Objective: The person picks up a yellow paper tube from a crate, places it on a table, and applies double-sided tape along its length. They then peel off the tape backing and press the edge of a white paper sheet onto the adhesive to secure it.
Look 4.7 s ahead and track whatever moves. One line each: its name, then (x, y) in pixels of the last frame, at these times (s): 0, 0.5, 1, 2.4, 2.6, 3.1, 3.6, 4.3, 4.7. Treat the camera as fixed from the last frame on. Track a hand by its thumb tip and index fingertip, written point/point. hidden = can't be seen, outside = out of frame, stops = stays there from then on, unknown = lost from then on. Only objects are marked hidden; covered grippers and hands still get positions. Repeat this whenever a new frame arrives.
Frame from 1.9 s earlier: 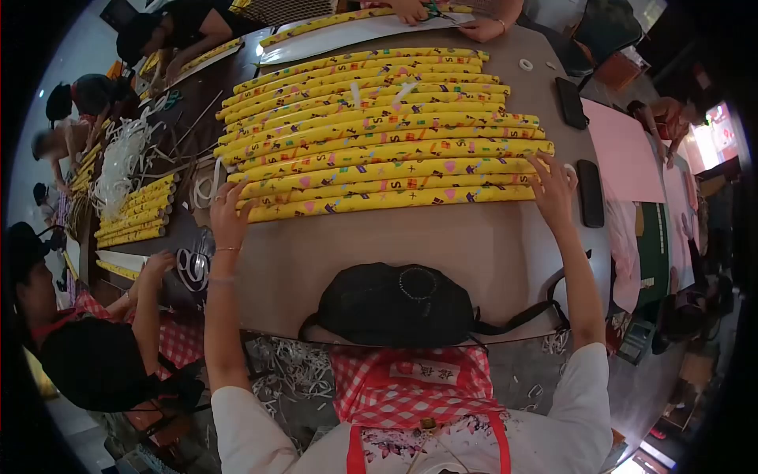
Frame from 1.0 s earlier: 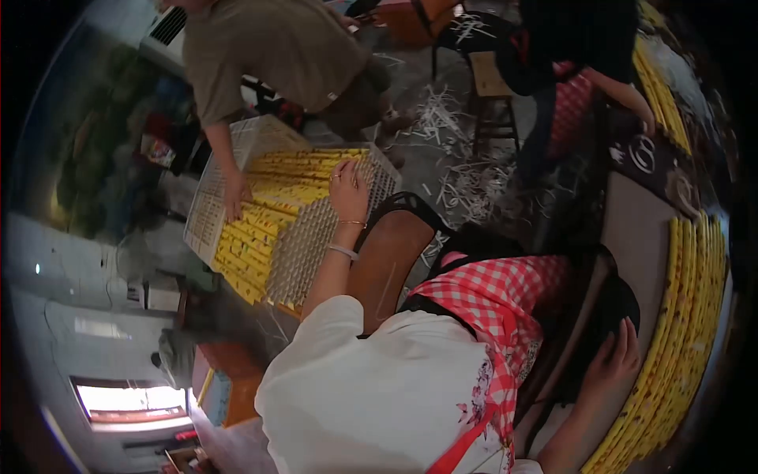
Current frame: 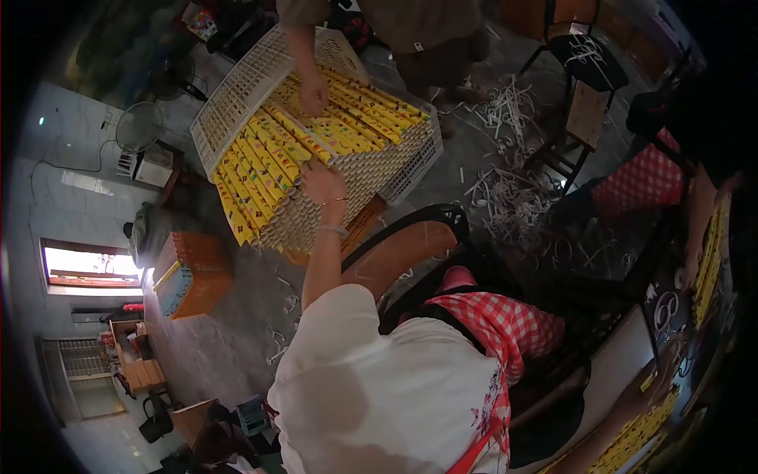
yellow patterned paper tube with loose flap: hidden hidden hidden (606, 165) (719, 219) (729, 281) (621, 438) (565, 447) (574, 426)
left hand: (330, 168)/(317, 158) (329, 186)/(305, 169) (300, 180)/(275, 172) (644, 10)/outside unknown
right hand: (656, 365)/(670, 353) (650, 368)/(662, 355) (648, 362)/(660, 350) (611, 441)/(624, 439) (612, 446)/(625, 446) unknown

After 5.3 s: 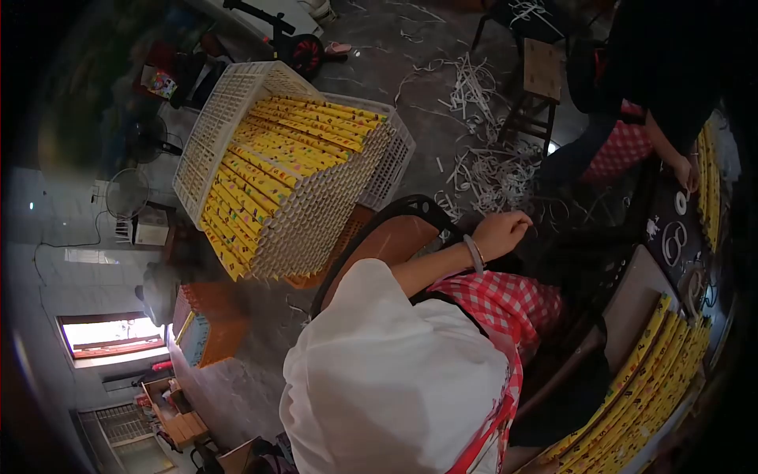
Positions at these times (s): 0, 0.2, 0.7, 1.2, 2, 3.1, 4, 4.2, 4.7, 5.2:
yellow patterned paper tube with loose flap: (618, 389) (620, 390) (618, 390) (625, 383) (595, 408) (595, 461) hidden outside (583, 429) (586, 427)
left hand: (525, 224)/(529, 218) (528, 230)/(533, 223) (488, 212)/(472, 182) (271, 208)/(250, 228) (656, 328)/(678, 327) (621, 419)/(625, 426) unknown
right hand: (554, 450)/(566, 450) (555, 449)/(566, 449) (558, 447)/(569, 448) (562, 444)/(574, 444) (545, 457)/(556, 460) outside outside outside (549, 454)/(551, 460) (550, 445)/(558, 452)

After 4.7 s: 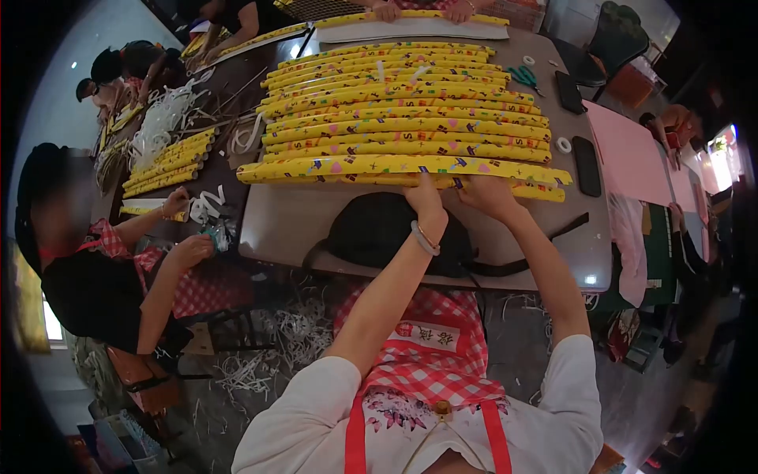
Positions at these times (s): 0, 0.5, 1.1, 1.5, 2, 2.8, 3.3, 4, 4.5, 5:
yellow patterned paper tube with loose flap: (409, 175) (402, 180) (408, 191) (420, 192) (422, 194) (408, 198) (413, 199) (416, 197) (413, 198) (428, 199)
left hand: (422, 164)/(415, 165) (389, 178)/(391, 167) (390, 196)/(389, 182) (387, 194)/(387, 183) (388, 197)/(387, 184) (383, 203)/(383, 188) (387, 197)/(385, 189) (389, 195)/(381, 190) (383, 197)/(378, 192) (380, 198)/(377, 191)
right hand: (459, 189)/(465, 176) (453, 191)/(454, 174) (450, 203)/(454, 186) (448, 205)/(450, 188) (558, 206)/(551, 210) (547, 211)/(540, 214) (549, 206)/(542, 215) (549, 204)/(543, 216) (546, 202)/(543, 215) (544, 208)/(545, 216)

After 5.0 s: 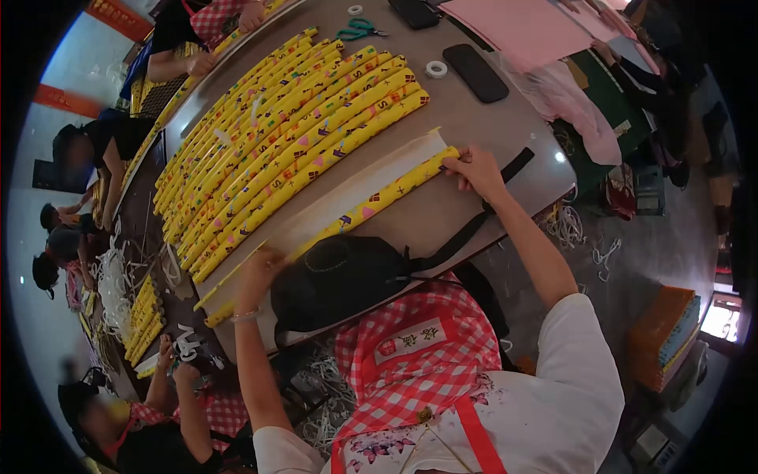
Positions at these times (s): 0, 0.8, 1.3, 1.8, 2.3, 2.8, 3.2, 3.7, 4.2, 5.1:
yellow patterned paper tube with loose flap: (322, 237) (328, 231) (318, 241) (302, 250) (291, 256) (298, 254) (303, 251) (293, 256) (297, 253) (311, 242)
right hand: (445, 159)/(453, 163) (444, 158)/(458, 163) (439, 153)/(457, 162) (441, 152)/(465, 152) (425, 183)/(415, 165) (444, 176)/(431, 161) (444, 186)/(432, 162) (437, 190)/(416, 166) (417, 195)/(398, 178) (413, 191)/(407, 176)

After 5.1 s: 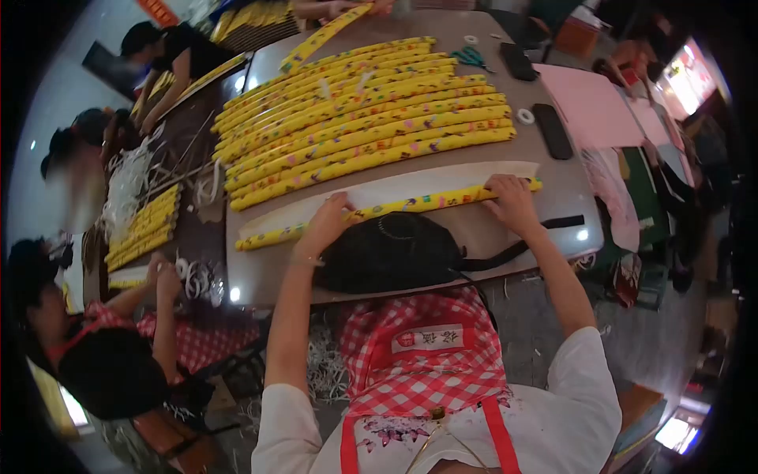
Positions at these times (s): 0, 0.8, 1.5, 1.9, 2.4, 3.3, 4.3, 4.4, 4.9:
yellow patterned paper tube with loose flap: (388, 209) (362, 217) (375, 216) (365, 216) (339, 222) stops
white double-sided tape roll: (525, 116) (525, 116) (528, 110) (422, 171) (334, 191) hidden hidden hidden (323, 192)
left hand: (358, 220)/(351, 209) (353, 212)/(350, 206) (351, 203)/(347, 200) (350, 201)/(348, 197) (324, 196)/(326, 188) (303, 348)/(306, 337) (327, 315)/(333, 307) (329, 311)/(334, 303) (335, 315)/(331, 307)
right hand: (488, 201)/(490, 186) (496, 176)/(495, 167) (527, 118)/(530, 113) (424, 157)/(406, 169) (333, 188)/(334, 195) (317, 196)/(316, 189) (320, 186)/(321, 180) (321, 187)/(322, 181) (327, 194)/(323, 197)

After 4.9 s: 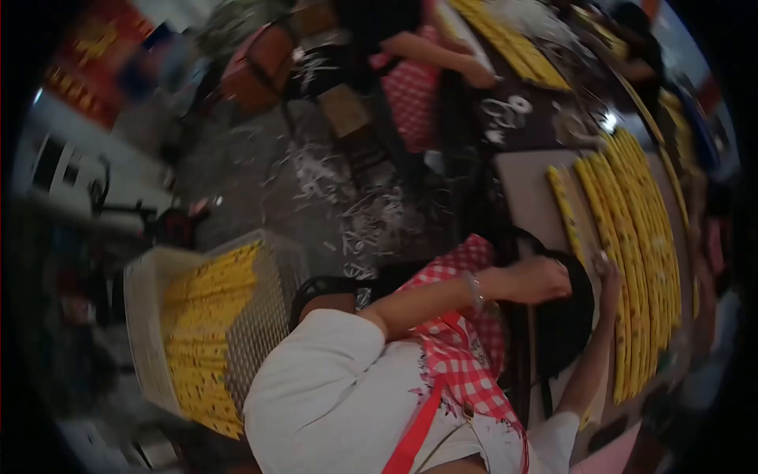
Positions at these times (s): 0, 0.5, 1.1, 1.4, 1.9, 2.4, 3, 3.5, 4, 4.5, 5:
left hand: (561, 297)/(565, 293) (589, 235)/(590, 232) (600, 244)/(599, 247) (598, 242)/(593, 240) (576, 192)/(573, 189) (566, 169)/(562, 167) stops

